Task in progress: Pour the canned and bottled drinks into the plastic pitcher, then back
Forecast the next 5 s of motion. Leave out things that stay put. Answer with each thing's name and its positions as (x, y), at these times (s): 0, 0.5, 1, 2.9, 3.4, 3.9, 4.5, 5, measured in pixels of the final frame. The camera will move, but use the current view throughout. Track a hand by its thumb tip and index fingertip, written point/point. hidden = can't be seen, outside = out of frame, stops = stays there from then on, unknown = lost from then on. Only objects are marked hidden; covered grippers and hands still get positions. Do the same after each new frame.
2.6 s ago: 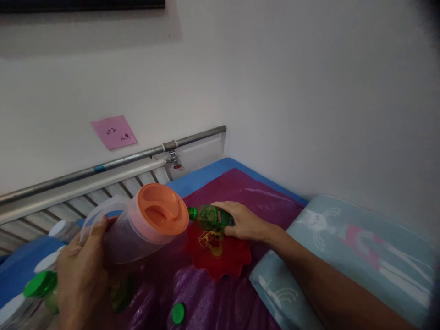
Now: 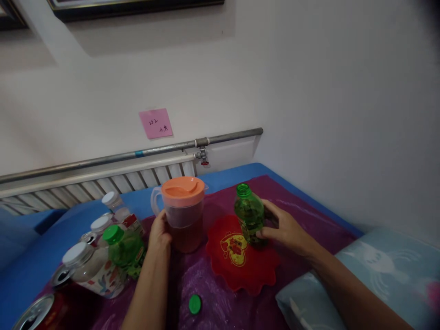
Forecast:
clear plastic pitcher with orange lid: (184, 214) hidden hidden (175, 215) stops
green plastic tea bottle: (250, 214) (248, 215) (253, 215) (247, 234) (249, 232) (262, 204) (266, 196) (264, 195)
green bottle cap: (195, 304) (195, 304) (195, 304) (244, 231) (255, 223) (273, 177) (271, 173) (272, 172)
right hand: (259, 230)/(246, 199) (259, 232)/(245, 202) (260, 233)/(246, 201) (251, 246)/(234, 214) (253, 246)/(236, 214) (265, 222)/(259, 190) (261, 206)/(266, 186) (270, 209)/(267, 192)

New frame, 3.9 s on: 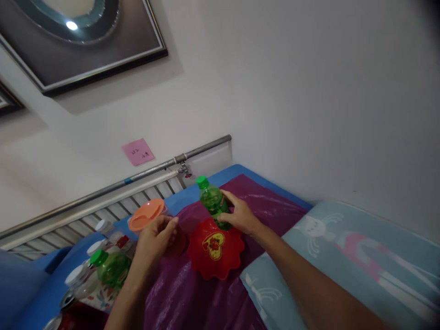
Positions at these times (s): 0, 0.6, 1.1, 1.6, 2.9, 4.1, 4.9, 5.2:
green plastic tea bottle: (214, 203) (230, 194) (229, 194) (217, 181) stops
green bottle cap: (202, 182) (224, 176) (225, 175) (213, 164) stops
left hand: (183, 215)/(176, 226) (185, 242)/(186, 251) (184, 244)/(185, 252) (184, 246)/(185, 253) (185, 245)/(186, 256) (184, 245)/(185, 254) (187, 248)/(189, 255) (187, 247)/(189, 255)
right hand: (220, 216)/(216, 191) (229, 204)/(232, 186) (237, 205)/(234, 191) (236, 215)/(229, 215) (226, 207)/(227, 201) (263, 271)/(259, 259) (218, 223)/(215, 206) (221, 188)/(221, 187)

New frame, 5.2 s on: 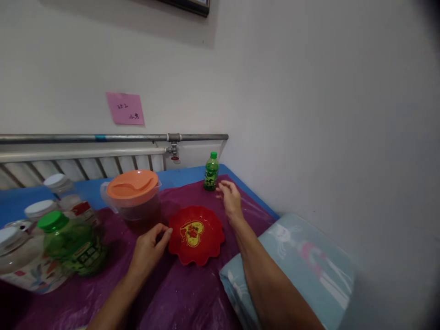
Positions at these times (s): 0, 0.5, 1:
green bottle cap: (52, 220) (52, 220) (32, 226)
left hand: (172, 228)/(169, 236) (108, 214)/(102, 206) (65, 219)/(49, 218)

